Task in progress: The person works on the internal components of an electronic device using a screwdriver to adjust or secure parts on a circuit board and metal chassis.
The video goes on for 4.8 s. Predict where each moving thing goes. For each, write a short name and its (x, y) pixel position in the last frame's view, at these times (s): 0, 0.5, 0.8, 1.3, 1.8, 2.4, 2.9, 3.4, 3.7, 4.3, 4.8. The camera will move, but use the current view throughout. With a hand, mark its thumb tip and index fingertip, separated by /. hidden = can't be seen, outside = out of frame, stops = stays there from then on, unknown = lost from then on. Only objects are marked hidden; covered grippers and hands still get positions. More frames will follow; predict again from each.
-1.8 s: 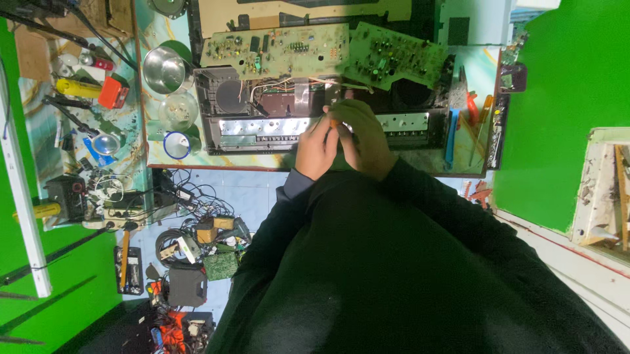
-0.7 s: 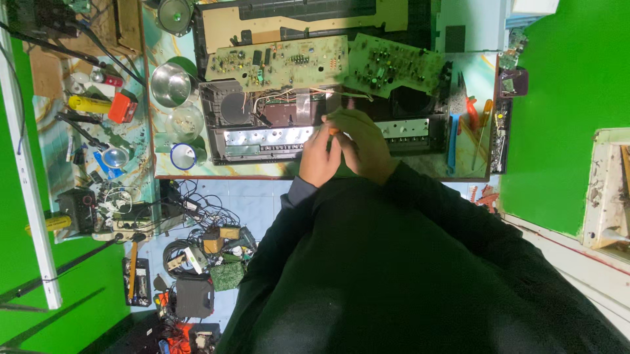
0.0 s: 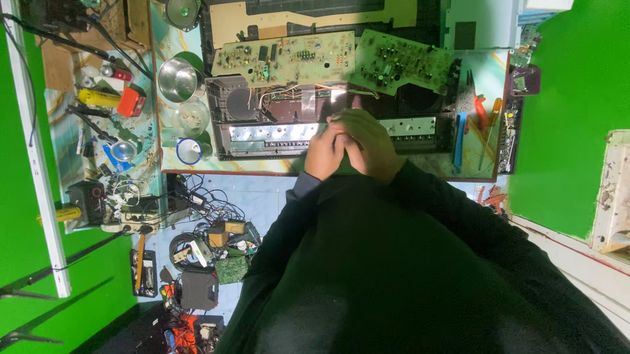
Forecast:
orange and black screwdriver: (333, 125) (332, 126) (325, 125) (309, 129) (300, 129) (290, 132) (255, 103) (269, 111) (274, 109) (274, 115) (269, 111)
left hand: (341, 138)/(341, 131) (339, 131)/(338, 131) (338, 131)/(337, 132) (335, 131)/(334, 132) (333, 128)/(329, 138) (328, 132)/(324, 143) (310, 122)/(322, 132) (300, 107)/(328, 121) (305, 108)/(331, 123) (302, 111)/(332, 122) (301, 114)/(324, 128)
right hand: (337, 137)/(334, 124) (346, 130)/(334, 115) (346, 136)/(342, 121) (338, 134)/(339, 124) (338, 134)/(338, 128) (336, 134)/(337, 129) (339, 134)/(340, 127) (332, 152)/(332, 144) (333, 150)/(334, 144) (338, 152)/(336, 144) (333, 157)/(331, 148)

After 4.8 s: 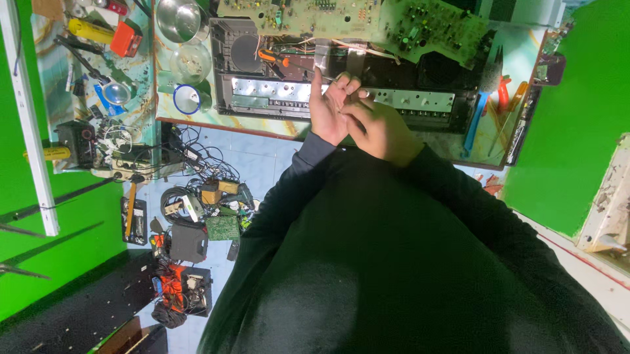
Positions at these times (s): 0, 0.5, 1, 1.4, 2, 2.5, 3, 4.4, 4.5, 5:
orange and black screwdriver: (282, 61) (270, 51) (199, 118) (127, 186) (39, 195) outside outside outside outside outside
left hand: (316, 69)/(339, 89) (309, 100)/(321, 115) (217, 172)/(244, 182) (173, 220)/(194, 214) (97, 191)/(116, 184) (25, 147)/(44, 152) (8, 78)/(32, 90) outside outside outside
right hand: (346, 121)/(345, 111) (318, 113)/(315, 102) (225, 180)/(226, 180) (174, 223)/(173, 219) (87, 199)/(77, 197) (45, 167)/(27, 163) (2, 119)/outside outside outside outside

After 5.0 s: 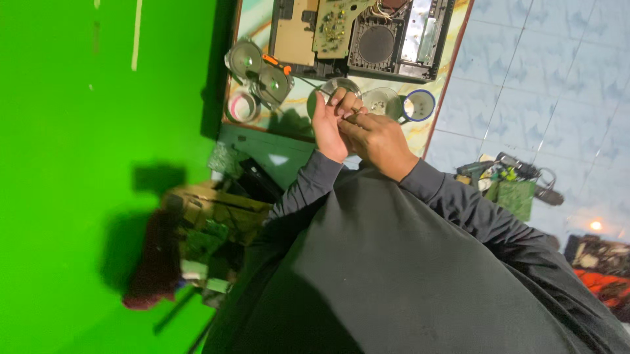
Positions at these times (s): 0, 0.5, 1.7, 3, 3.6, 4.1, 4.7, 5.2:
orange and black screwdriver: (285, 68) (272, 4) (275, 9) outside (377, 118) (529, 167) outside outside
left hand: (317, 88)/(335, 107) (291, 40)/(303, 69) (312, 47)/(310, 66) (296, 61)/(296, 86) (349, 109)/(353, 120) (472, 163)/(478, 157) (547, 157)/(550, 160) outside
right hand: (352, 138)/(341, 124) (307, 99)/(306, 85) (309, 90)/(310, 76) (323, 92)/(325, 82) (352, 116)/(355, 105) (496, 172)/(502, 168) (599, 169)/(603, 164) outside

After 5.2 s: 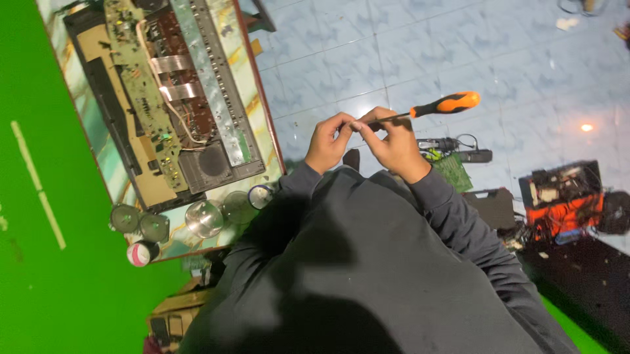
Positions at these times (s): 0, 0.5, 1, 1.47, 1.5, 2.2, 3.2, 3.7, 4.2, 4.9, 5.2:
orange and black screwdriver: (423, 110) outside outside outside outside outside outside (198, 2) (190, 23) (197, 20) (183, 30)
left hand: (355, 123)/(357, 125) (318, 42)/(317, 39) (256, 23)/(251, 15) (218, 43)/(210, 36) (217, 45)/(207, 38) (221, 42)/(200, 54) (223, 42)/(200, 50) (223, 42)/(205, 50) (169, 5)/(152, 17) (180, 11)/(169, 7) (182, 23)/(181, 23)
right hand: (356, 125)/(359, 123) (322, 23)/(321, 25) (262, 1)/(257, 1) (206, 9)/(200, 8) (204, 11)/(197, 9) (182, 18)/(180, 18) (190, 25)/(190, 25) (198, 37)/(199, 37) (210, 49)/(211, 53) (208, 38)/(205, 42) (182, 21)/(184, 26)

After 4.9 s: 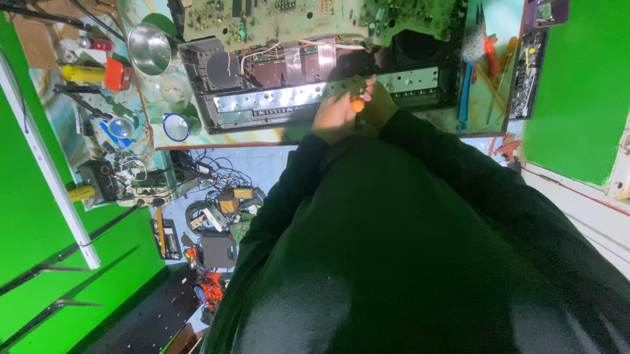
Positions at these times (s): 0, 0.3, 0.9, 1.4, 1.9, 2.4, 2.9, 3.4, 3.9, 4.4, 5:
orange and black screwdriver: (357, 105) (345, 93) (339, 100) (339, 98) (336, 96) (339, 94) (342, 92) (336, 94) (344, 94) (341, 99) (350, 103)
left hand: (353, 105)/(363, 92) (348, 98)/(356, 89) (351, 106)/(353, 98) (340, 104)/(341, 97) (340, 100)/(339, 92) (340, 99)/(339, 95) (343, 100)/(342, 88) (342, 97)/(340, 83) (344, 100)/(341, 87) (343, 105)/(346, 89) (347, 107)/(346, 93)
right hand: (351, 99)/(348, 93) (356, 92)/(352, 91) (333, 109)/(326, 87) (333, 109)/(330, 90) (333, 103)/(323, 89) (335, 105)/(326, 93) (341, 102)/(334, 91) (340, 101)/(333, 91) (338, 100)/(332, 84) (338, 109)/(337, 99) (343, 114)/(340, 95)

